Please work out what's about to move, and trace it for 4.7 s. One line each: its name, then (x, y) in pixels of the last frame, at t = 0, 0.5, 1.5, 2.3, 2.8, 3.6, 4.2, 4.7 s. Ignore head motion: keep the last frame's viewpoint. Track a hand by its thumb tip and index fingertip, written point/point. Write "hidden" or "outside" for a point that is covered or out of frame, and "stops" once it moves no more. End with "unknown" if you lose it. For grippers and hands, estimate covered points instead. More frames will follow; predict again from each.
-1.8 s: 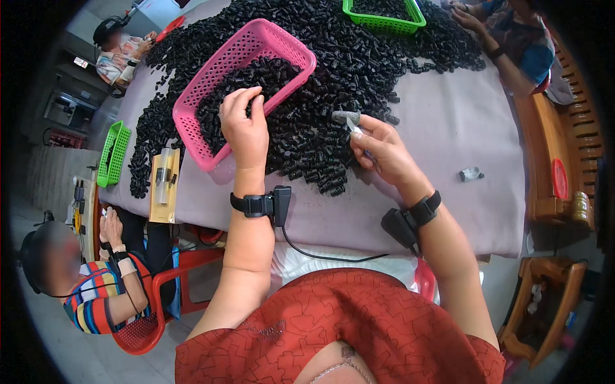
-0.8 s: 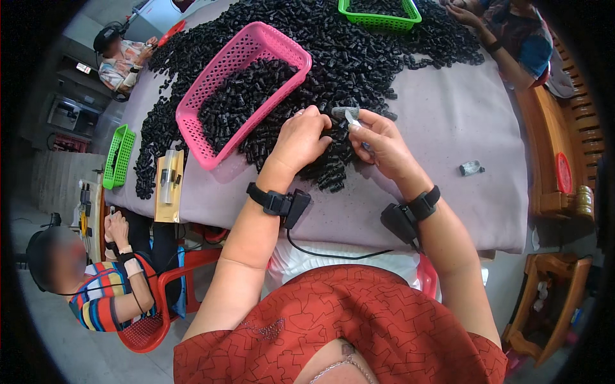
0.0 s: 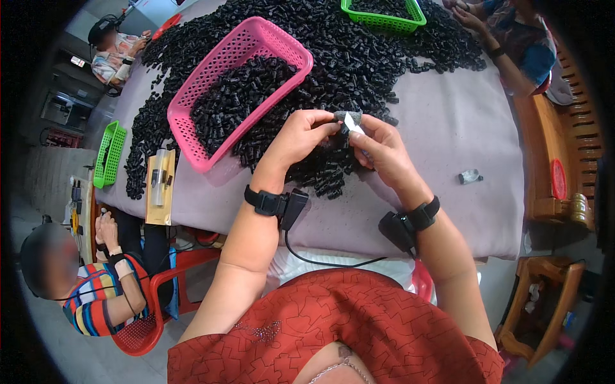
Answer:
small trimming knife: (357, 131) (356, 133) (351, 143) (351, 148) stops
small black plastic part: (342, 128) (345, 132) (341, 136) (341, 140) (335, 135) stops
left hand: (338, 129)/(339, 129) (349, 133)/(354, 131) (337, 129)/(343, 123) (333, 130)/(341, 118) (330, 125)/(343, 113) stops
right hand: (350, 134)/(342, 125) (352, 137)/(343, 124) (348, 150)/(342, 121) (346, 153)/(337, 122) (343, 151)/(334, 128) (345, 148)/(335, 129) (344, 154)/(333, 132) (345, 153)/(335, 129)

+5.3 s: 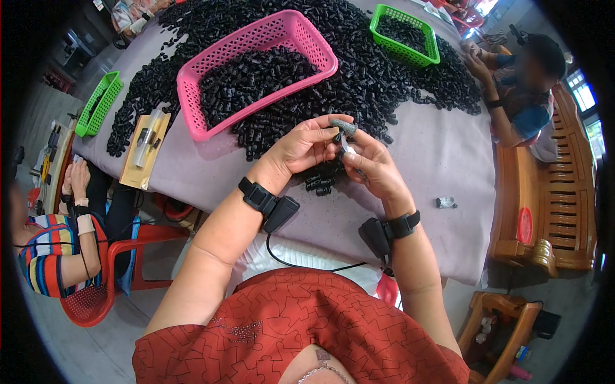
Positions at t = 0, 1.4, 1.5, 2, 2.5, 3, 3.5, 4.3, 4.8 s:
small trimming knife: (349, 151) (352, 150) (353, 150) (353, 147) (364, 139) (362, 138) (357, 138) (352, 145) (350, 146)
small black plastic part: (337, 138) (342, 142) (341, 142) (340, 139) (265, 81) hidden hidden hidden hidden
left hand: (335, 127)/(351, 119) (341, 130)/(352, 121) (341, 130)/(353, 121) (338, 126)/(351, 117) (269, 76)/(269, 67) (330, 141)/(330, 134) (331, 123)/(338, 120) (332, 129)/(344, 129) (332, 128)/(340, 122)
right hand: (345, 152)/(337, 129) (348, 153)/(340, 127) (348, 151)/(341, 127) (348, 148)/(340, 128) (359, 136)/(352, 119) (361, 135)/(355, 130) (353, 141)/(350, 123) (348, 147)/(342, 122) (346, 151)/(341, 124)

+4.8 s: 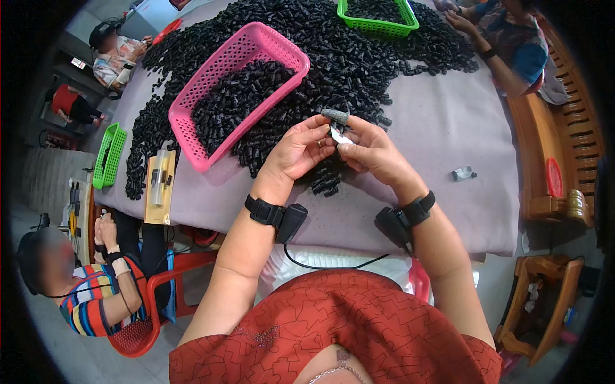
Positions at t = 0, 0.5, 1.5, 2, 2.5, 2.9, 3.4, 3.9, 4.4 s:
small trimming knife: (344, 140) (345, 141) (346, 146) (347, 141) (354, 130) (354, 131) (356, 128) (359, 124) hidden
small black plastic part: (333, 129) (333, 130) (330, 137) (334, 135) (324, 123) (327, 126) (251, 91) hidden hidden
left hand: (323, 126)/(330, 118) (321, 127)/(330, 119) (321, 131)/(335, 117) (326, 130)/(339, 117) (318, 119)/(325, 111) (317, 117)/(326, 111) (260, 89)/(256, 79) (302, 116)/(298, 102) (304, 127)/(303, 110)
right hand: (340, 146)/(329, 120) (341, 146)/(328, 121) (341, 151)/(326, 128) (343, 146)/(329, 124) (350, 132)/(341, 120) (349, 133)/(340, 122) (351, 129)/(340, 116) (354, 123)/(352, 122) unknown

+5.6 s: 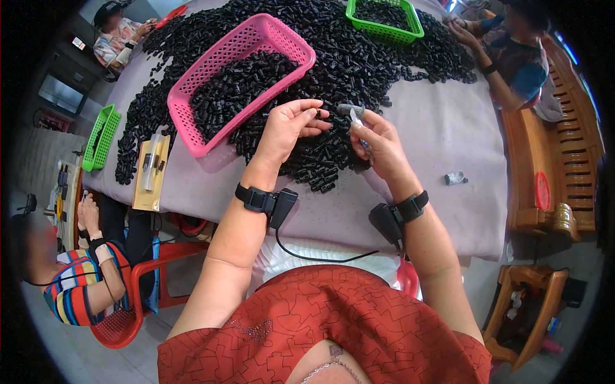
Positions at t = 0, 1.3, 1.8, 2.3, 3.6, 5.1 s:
small trimming knife: (357, 124) (346, 132) (342, 139) (342, 137) (343, 137) (348, 130)
small black plastic part: (318, 114) (330, 121) stops
left hand: (315, 108)/(323, 104) (324, 116)/(329, 118) (324, 116)/(333, 125) (325, 118)/(332, 124) (325, 118)/(331, 122) (325, 119)/(331, 116)
right hand: (353, 122)/(350, 124) (343, 134)/(335, 116) (340, 142)/(331, 119) (339, 140)/(331, 129) (338, 143)/(332, 129) (342, 133)/(333, 118)

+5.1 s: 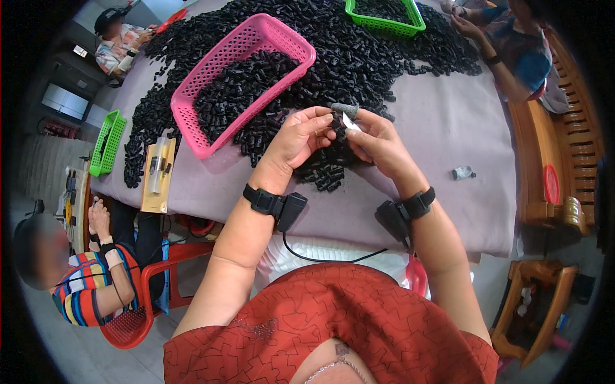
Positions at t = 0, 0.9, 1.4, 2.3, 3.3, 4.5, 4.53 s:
small black plastic part: hidden hidden hidden (329, 116) (332, 125) stops
left hand: (330, 116)/(336, 114) (327, 125)/(329, 116) (320, 126)/(326, 120) (323, 108)/(330, 105) (327, 115)/(338, 109) (331, 120)/(341, 112) (330, 119)/(340, 111)

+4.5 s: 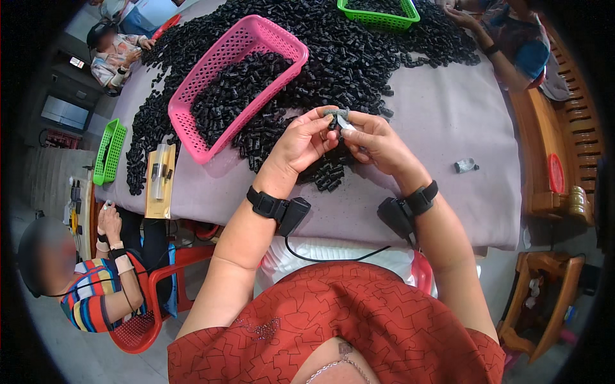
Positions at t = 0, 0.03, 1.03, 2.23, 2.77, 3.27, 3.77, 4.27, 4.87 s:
small trimming knife: (348, 128) (346, 129) (341, 133) (352, 125) (358, 117) (359, 116) (353, 122) (344, 132) (348, 131)
left hand: (326, 117)/(337, 109) (326, 116)/(335, 108) (321, 114)/(333, 107) (323, 112)/(329, 103) (290, 88)/(291, 80) (332, 119)/(330, 114) (320, 111)/(329, 106) (323, 113)/(331, 106) (327, 115)/(337, 107)
right hand: (343, 131)/(331, 120) (342, 132)/(330, 119) (340, 140)/(328, 113) (344, 130)/(333, 120) (352, 116)/(351, 117) (353, 114)/(348, 113) (347, 125)/(339, 111) (339, 139)/(329, 112) (342, 135)/(333, 116)

